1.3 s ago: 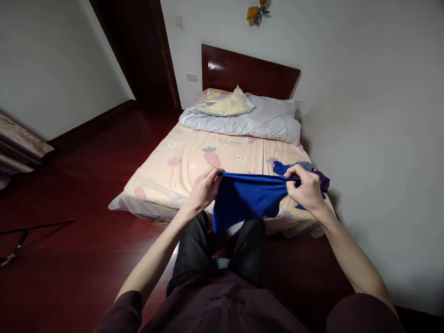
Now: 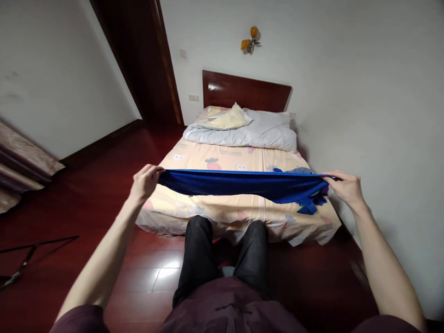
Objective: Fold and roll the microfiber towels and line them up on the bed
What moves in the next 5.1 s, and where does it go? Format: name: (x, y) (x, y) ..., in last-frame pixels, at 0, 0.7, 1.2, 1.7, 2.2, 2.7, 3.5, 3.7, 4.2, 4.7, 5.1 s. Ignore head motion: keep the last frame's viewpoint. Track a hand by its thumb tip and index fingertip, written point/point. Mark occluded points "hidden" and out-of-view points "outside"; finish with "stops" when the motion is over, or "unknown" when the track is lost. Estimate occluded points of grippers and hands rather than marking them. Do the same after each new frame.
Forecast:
blue microfiber towel: (239, 183) (220, 198) (220, 158) (219, 183) (220, 185) stops
left hand: (162, 170)/(165, 172) (151, 172)/(151, 174) (167, 148)/(167, 148) (176, 191)/(178, 193) (172, 197)/(175, 199) unknown
right hand: (323, 177)/(319, 175) (291, 185)/(293, 185) (276, 166)/(274, 164) (263, 201)/(260, 201) (265, 205)/(261, 205) (253, 200)/(250, 198) (221, 191)/(219, 184) (244, 192)/(241, 187) (257, 195)/(256, 190) stops

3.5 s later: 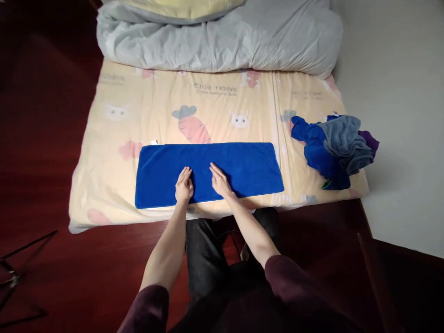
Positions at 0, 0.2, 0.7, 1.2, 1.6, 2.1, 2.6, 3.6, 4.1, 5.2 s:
left hand: (190, 179)/(193, 169) (190, 179)/(193, 169) (184, 177)/(190, 171) (151, 175)/(154, 168) (203, 164)/(202, 154) (163, 159)/(155, 151) (166, 176)/(161, 164) (165, 177)/(161, 166) (161, 188)/(149, 179) (223, 258)/(223, 255)
right hand: (214, 176)/(208, 164) (249, 171)/(245, 162) (270, 171)/(267, 162) (269, 171)/(266, 162) (269, 171)/(266, 162) (269, 171)/(266, 161) (268, 170)/(266, 161) (267, 152)/(267, 143) (275, 179)/(275, 167) (230, 187)/(225, 187)

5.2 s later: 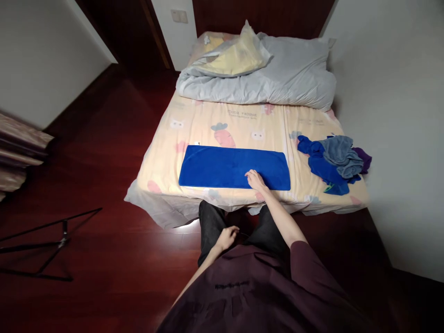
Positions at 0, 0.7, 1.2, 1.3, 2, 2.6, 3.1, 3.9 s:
blue microfiber towel: (234, 167) (234, 167) (235, 168) (235, 167) (236, 167) (242, 158) (246, 138) (302, 177)
left hand: (238, 231)/(239, 228) (239, 191)/(239, 190) (237, 187)/(238, 185) (237, 186)/(238, 184) (237, 187)/(238, 185) (224, 174)/(226, 183) (189, 91)/(180, 97) (224, 132)/(207, 122)
right hand: (249, 177)/(244, 178) (239, 151)/(236, 150) (236, 148)/(237, 149) (237, 147)/(237, 147) (237, 144)/(236, 143) (248, 120)/(250, 121) (309, 101)/(307, 87) (404, 163)/(400, 150)

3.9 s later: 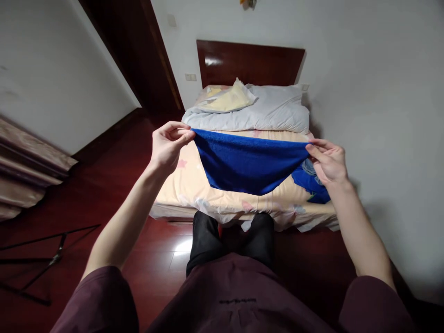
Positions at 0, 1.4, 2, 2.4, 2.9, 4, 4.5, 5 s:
blue microfiber towel: (246, 162) (234, 178) (235, 180) (234, 184) (234, 185) (234, 189) (234, 188) (234, 182)
left hand: (192, 133)/(183, 129) (215, 195)/(212, 192) (213, 198)/(210, 196) (213, 202)/(209, 200) (217, 188)/(212, 188) (217, 164)/(217, 164) (218, 164)/(219, 163) (219, 158)/(219, 156)
right hand: (304, 147)/(308, 142) (253, 196)/(257, 192) (254, 197)/(259, 195) (254, 202)/(260, 199) (252, 190)/(258, 188) unknown

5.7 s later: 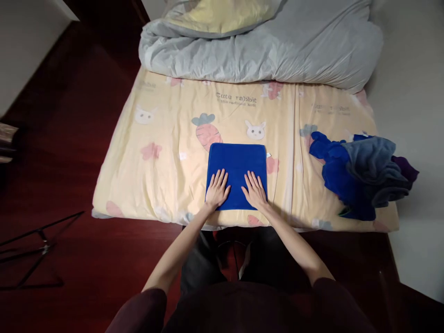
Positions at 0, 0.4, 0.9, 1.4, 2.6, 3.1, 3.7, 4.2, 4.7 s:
left hand: (230, 185)/(229, 171) (209, 220)/(206, 204) (209, 213)/(208, 205) (206, 208)/(207, 212) (209, 208)/(208, 204) (208, 203)/(208, 203) stops
right hand: (242, 186)/(243, 173) (267, 213)/(270, 201) (267, 218)/(267, 214) (266, 212)/(268, 218) (263, 209)/(264, 207) (265, 208)/(267, 214) (267, 213)/(268, 218) (266, 212)/(267, 215) (266, 211)/(266, 214)

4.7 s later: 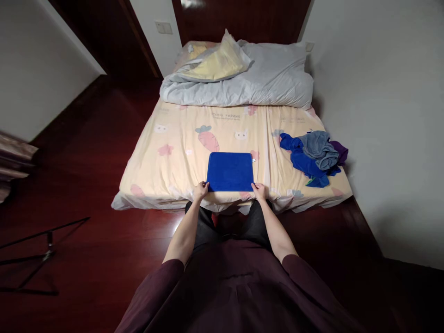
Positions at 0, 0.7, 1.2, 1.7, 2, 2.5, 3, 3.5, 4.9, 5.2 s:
left hand: (208, 183)/(208, 185) (212, 190)/(214, 187) (210, 189)/(215, 183) (209, 187)/(212, 184) (211, 182)/(211, 181) (209, 185)/(209, 186) (209, 184)/(209, 186) (207, 186)/(207, 186) (208, 187)/(206, 183) (215, 191)/(217, 185)
right hand: (252, 183)/(252, 187) (247, 185)/(245, 184) (249, 188)/(243, 184) (249, 187)/(246, 184) (249, 182)/(251, 181) (252, 184)/(252, 186) (252, 183)/(253, 188) (253, 183)/(255, 189) (253, 185)/(252, 181) (246, 191)/(243, 186)

